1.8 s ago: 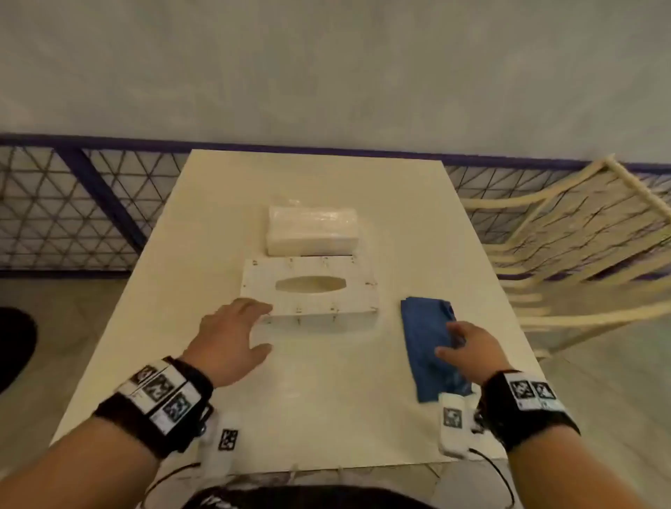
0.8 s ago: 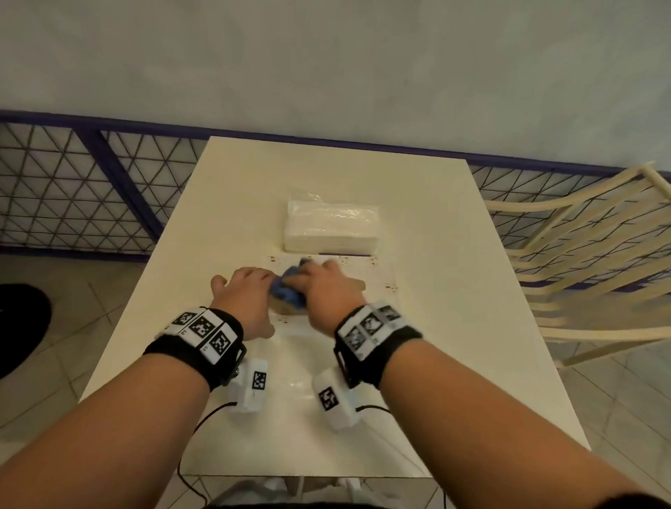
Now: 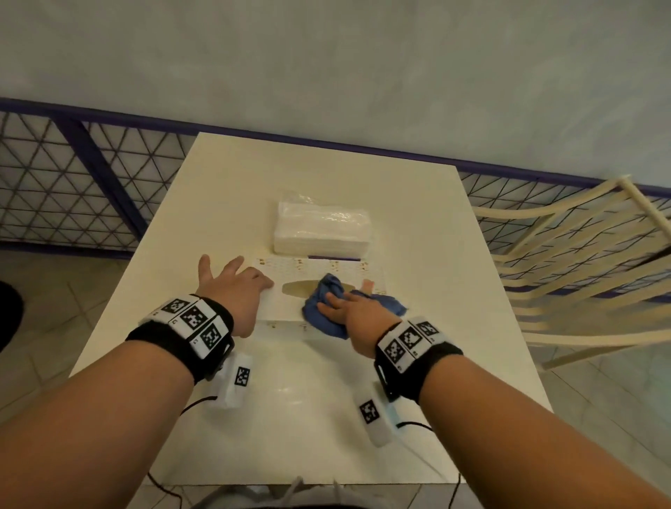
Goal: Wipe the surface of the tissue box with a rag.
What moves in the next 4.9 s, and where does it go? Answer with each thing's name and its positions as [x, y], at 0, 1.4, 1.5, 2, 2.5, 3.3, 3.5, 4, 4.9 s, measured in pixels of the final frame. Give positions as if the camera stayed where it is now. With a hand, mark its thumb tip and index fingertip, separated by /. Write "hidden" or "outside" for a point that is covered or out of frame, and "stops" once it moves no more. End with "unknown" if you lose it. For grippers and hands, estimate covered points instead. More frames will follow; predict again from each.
blue rag: [333, 304] [365, 268] [365, 278] [433, 286] [329, 270] [330, 282] [333, 330] [408, 273] [321, 266]
white tissue box: [312, 292] [311, 286] [313, 285] [320, 316] [313, 309] [308, 311] [313, 300] [312, 315] [297, 308]
left hand: [241, 318]/[273, 276] [324, 317]/[336, 297] [325, 320]/[339, 302] [290, 318]/[316, 307] [317, 363]/[306, 316] [319, 361]/[304, 308] [319, 363]/[305, 310] [313, 342]/[300, 284] [309, 345]/[290, 288]
right hand: [351, 338]/[315, 302] [358, 293]/[360, 257] [361, 310]/[356, 276] [429, 273]/[422, 275] [325, 305]/[325, 267] [321, 317]/[323, 279] [329, 365]/[322, 338] [410, 264]/[405, 250] [323, 302]/[319, 260]

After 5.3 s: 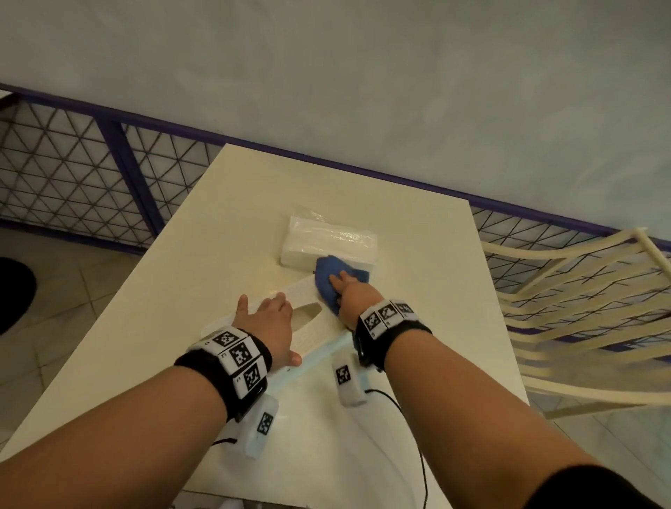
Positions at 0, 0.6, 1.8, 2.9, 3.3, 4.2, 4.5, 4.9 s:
blue rag: [334, 277] [360, 294] [312, 295] [361, 290] [333, 309] [377, 253] [403, 281] [370, 308]
white tissue box: [297, 322] [292, 330] [279, 334] [328, 319] [340, 262] [328, 298] [326, 318] [304, 286]
left hand: [301, 354]/[287, 297] [266, 384]/[241, 302] [259, 387]/[236, 315] [323, 319]/[337, 285] [312, 285]/[316, 256] [311, 292]/[326, 262] [304, 318]/[329, 288] [333, 357]/[342, 269]
right hand: [340, 314]/[330, 273] [370, 285]/[355, 272] [325, 320]/[307, 302] [350, 294]/[363, 254] [312, 348]/[322, 288] [353, 267]/[375, 219] [388, 240]/[393, 237] [373, 266]/[389, 275]

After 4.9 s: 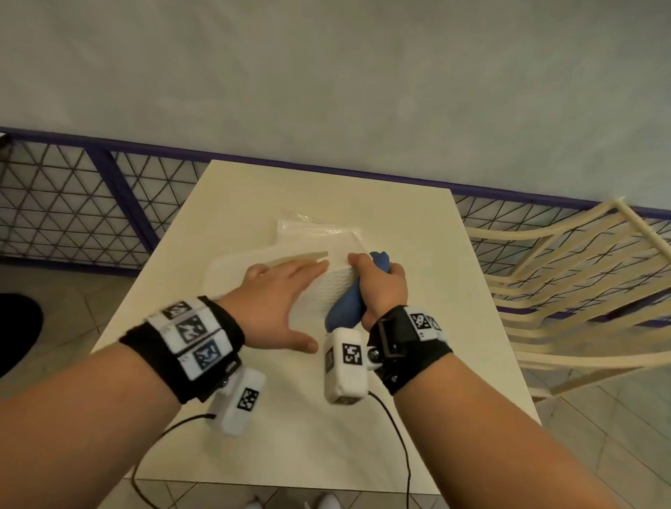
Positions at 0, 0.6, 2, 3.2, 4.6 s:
blue rag: [354, 294] [328, 257] [386, 276] [369, 232] [292, 251]
white tissue box: [288, 278] [269, 272] [315, 270] [299, 253] [341, 259]
left hand: [319, 339]/[322, 259] [309, 295]/[306, 239] [284, 302]/[295, 239] [257, 300]/[255, 235] [294, 300]/[282, 234]
right hand: [351, 253]/[369, 262] [330, 231]/[338, 213] [363, 248]/[360, 266] [364, 216]/[377, 202] [282, 266]/[284, 219]

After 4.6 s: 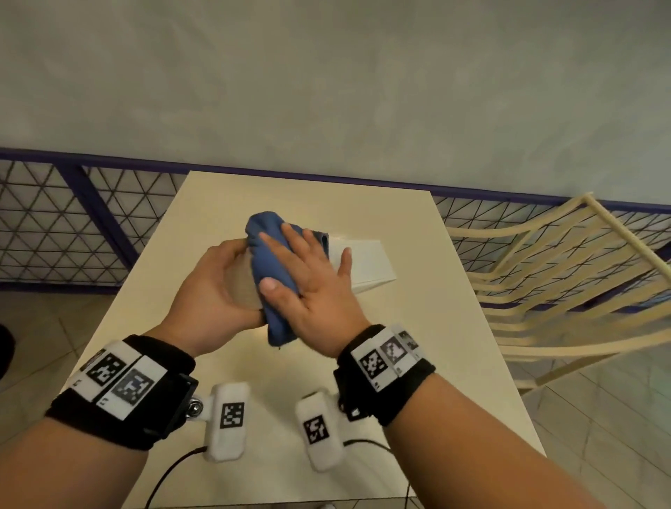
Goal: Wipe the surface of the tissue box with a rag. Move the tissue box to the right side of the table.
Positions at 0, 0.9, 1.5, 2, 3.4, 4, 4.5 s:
blue rag: [275, 262] [314, 273] [357, 259] [343, 253] [385, 372] [398, 355] [381, 396]
white tissue box: [325, 268] [275, 286] [294, 272] [287, 274] [268, 320] [274, 315] [269, 313]
left hand: [279, 312]/[263, 246] [286, 298]/[283, 230] [287, 305]/[265, 246] [283, 303]/[261, 246] [290, 368]/[307, 325] [301, 362]/[310, 313] [291, 386]/[293, 364]
right hand: [266, 278]/[265, 231] [305, 316]/[303, 240] [357, 235]/[351, 227] [343, 232]/[339, 216] [402, 349]/[383, 321] [390, 388]/[380, 337] [292, 336]/[293, 258]

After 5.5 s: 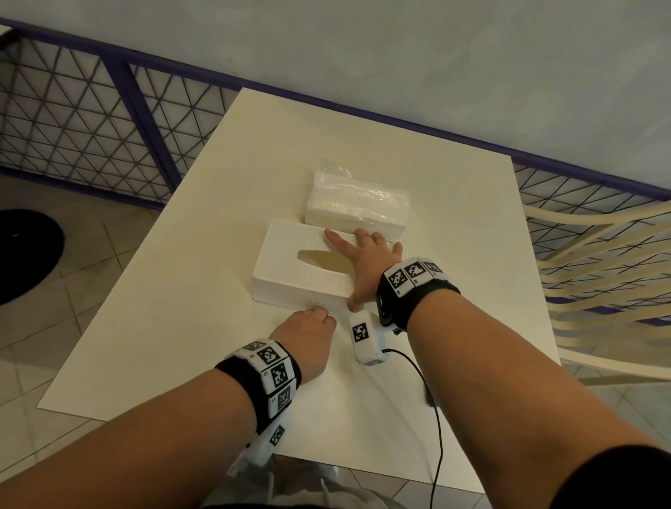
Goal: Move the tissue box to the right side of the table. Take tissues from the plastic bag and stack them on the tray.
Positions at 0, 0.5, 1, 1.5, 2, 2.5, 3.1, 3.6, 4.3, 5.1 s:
white tissue box: [318, 269] [323, 255] [379, 242] [422, 233] [457, 225] stops
clear plastic bag: [359, 204] [359, 204] [359, 204] [359, 204] [359, 204] [291, 240] [180, 299] [186, 323] [172, 319] [170, 322]
stack of white tissues: [359, 206] [359, 206] [359, 206] [359, 206] [359, 206] [290, 243] [183, 300] [192, 323] [182, 319] [181, 322]
right hand: [350, 310]/[329, 232] [353, 302]/[337, 217] unknown

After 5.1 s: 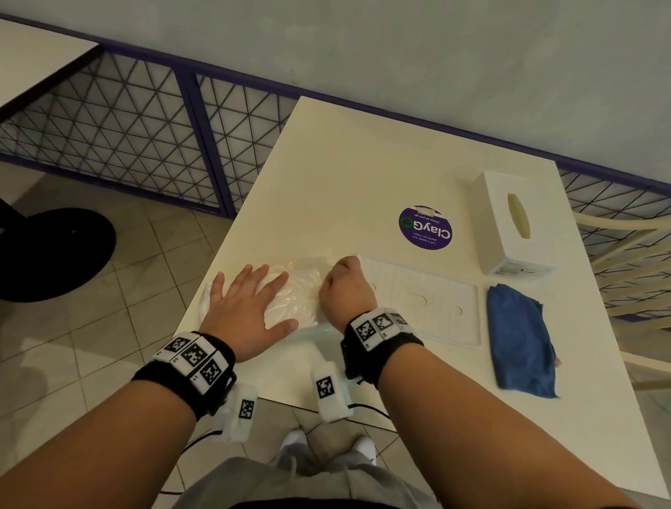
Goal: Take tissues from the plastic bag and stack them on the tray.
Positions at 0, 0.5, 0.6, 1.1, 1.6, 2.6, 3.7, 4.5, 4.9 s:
clear plastic bag: [278, 297] [279, 307] [280, 308] [271, 302] [261, 309] [254, 305] [266, 295] stops
stack of white tissues: [281, 299] [283, 309] [283, 309] [295, 302] [295, 304] [302, 289] [429, 304] [425, 327] [424, 286]
left hand: [297, 319]/[285, 270] [293, 326]/[287, 275] [292, 326]/[285, 273] [319, 334]/[302, 270] [314, 347]/[287, 293] [304, 341]/[284, 269] [389, 320]/[375, 291] [381, 324]/[369, 296] [386, 274]/[372, 262]
right hand: [329, 280]/[328, 269] [327, 303]/[321, 296] [331, 302]/[328, 300] [350, 275]/[330, 264] [311, 307]/[330, 274] [318, 275]/[330, 279] [470, 333]/[481, 313] [467, 351]/[481, 330] [467, 296]/[480, 284]

